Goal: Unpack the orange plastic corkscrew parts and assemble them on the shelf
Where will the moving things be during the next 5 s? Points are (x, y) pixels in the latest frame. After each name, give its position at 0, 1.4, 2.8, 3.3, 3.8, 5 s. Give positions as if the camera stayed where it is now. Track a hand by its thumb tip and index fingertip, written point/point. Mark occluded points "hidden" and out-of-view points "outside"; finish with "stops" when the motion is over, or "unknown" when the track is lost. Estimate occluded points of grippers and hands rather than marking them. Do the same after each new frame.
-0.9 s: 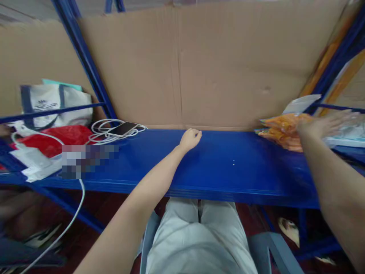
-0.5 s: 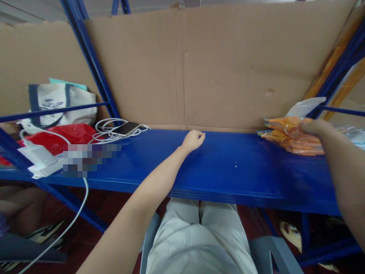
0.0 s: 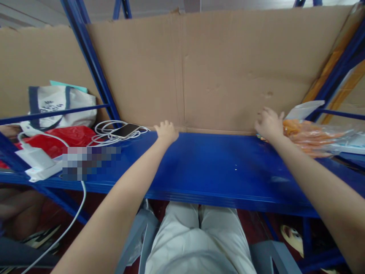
left hand: (175, 130)/(171, 125) (185, 144)/(183, 140) stops
right hand: (256, 118)/(255, 113) (229, 148)/(224, 145) (281, 134)/(279, 141) (293, 130)/(282, 136) (287, 128)/(283, 131) unknown

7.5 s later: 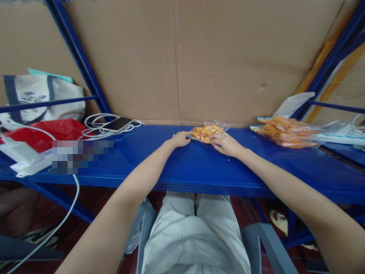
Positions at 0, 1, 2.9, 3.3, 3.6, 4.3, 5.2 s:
clear plastic parts bag with colorful header: (208, 132) (210, 129) (214, 118) (218, 118) (218, 114) (220, 120) (222, 104)
bunch of orange corkscrew parts: (205, 134) (209, 130) (212, 122) (214, 121) (215, 121) (217, 127) (216, 129)
left hand: (189, 140)/(194, 135) (194, 127)/(196, 129) (202, 119)/(196, 109) (204, 117)/(206, 118) (205, 113)/(208, 114) (209, 122)/(212, 126) (208, 105)/(205, 105)
right hand: (212, 143)/(208, 146) (220, 133)/(220, 132) (222, 107)/(226, 109) (226, 110)/(228, 109) (229, 104)/(229, 106) (225, 120)/(226, 119) (231, 96)/(234, 101)

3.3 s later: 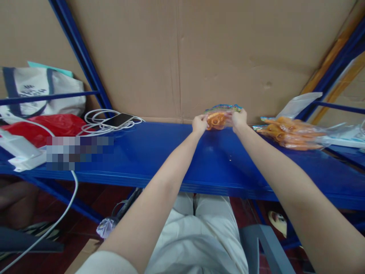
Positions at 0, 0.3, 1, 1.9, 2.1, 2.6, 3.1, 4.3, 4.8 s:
clear plastic parts bag with colorful header: (220, 116) (220, 113) (222, 119) (226, 102) (225, 100) (221, 80) (183, 95) hidden (143, 126)
bunch of orange corkscrew parts: (216, 120) (217, 120) (219, 126) (220, 128) (214, 131) stops
left hand: (205, 115)/(208, 117) (206, 111)/(210, 112) (211, 121)/(213, 125) (210, 103)/(207, 103) (207, 100)/(203, 101) (193, 75)/(195, 79) (163, 97)/(164, 90) unknown
right hand: (229, 109)/(231, 108) (231, 103)/(232, 105) (227, 119)/(228, 118) (234, 94)/(237, 100) (235, 91)/(237, 95) (238, 64)/(237, 68) (200, 111)/(187, 105) unknown

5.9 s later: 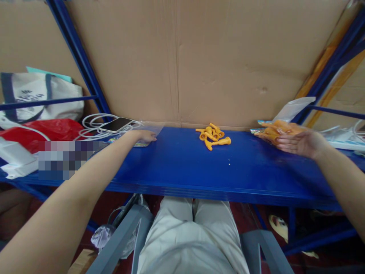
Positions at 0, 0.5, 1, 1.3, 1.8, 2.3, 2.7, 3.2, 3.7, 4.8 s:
clear plastic parts bag with colorful header: (286, 129) (285, 132) (294, 123) (272, 114) (205, 119) (185, 130) (191, 132) (194, 131) (197, 128) (202, 128)
bunch of orange corkscrew parts: hidden hidden (281, 125) (258, 118) (205, 117) (185, 129) (192, 132) (194, 131) (198, 127) (202, 131)
left hand: (157, 141)/(157, 137) (157, 140)/(159, 136) (169, 144)/(174, 141) (194, 147)/(198, 139) (186, 117)/(198, 122) (176, 124)/(181, 124) (184, 136)/(184, 142) (186, 131)/(189, 131) (193, 128)/(191, 124) (194, 133)/(194, 125)
right hand: (290, 137)/(281, 134) (290, 130)/(283, 131) (285, 122)/(285, 121) (265, 108)/(261, 112) (224, 96)/(225, 109) (201, 126)/(199, 123) (197, 144)/(193, 131) (204, 136)/(202, 137) (213, 124)/(209, 126) (214, 123)/(212, 126)

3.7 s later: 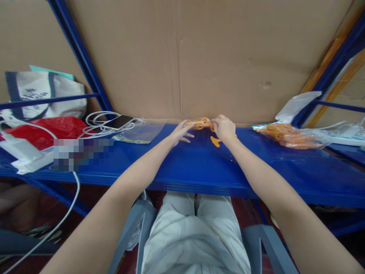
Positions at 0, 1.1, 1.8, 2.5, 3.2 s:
clear plastic parts bag with colorful header: (199, 124) (204, 124) (204, 121) (206, 106) (198, 76)
bunch of orange corkscrew parts: (200, 124) (204, 127) (204, 126) (206, 127) (205, 130)
left hand: (195, 125)/(193, 121) (196, 130)/(196, 122) (195, 125)/(196, 122) (195, 109)/(197, 110) (164, 61)/(175, 75)
right hand: (215, 121)/(211, 123) (216, 119)/(214, 122) (212, 115)/(214, 115) (215, 96)/(214, 96) (213, 48)/(213, 60)

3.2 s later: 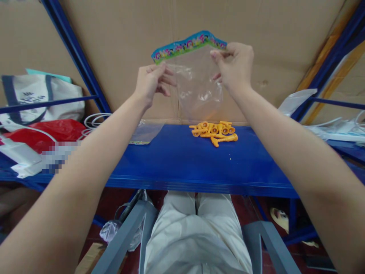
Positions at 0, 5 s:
clear plastic parts bag with colorful header: (195, 76) (145, 123)
left hand: (161, 62)/(172, 75) (196, 122)/(206, 130)

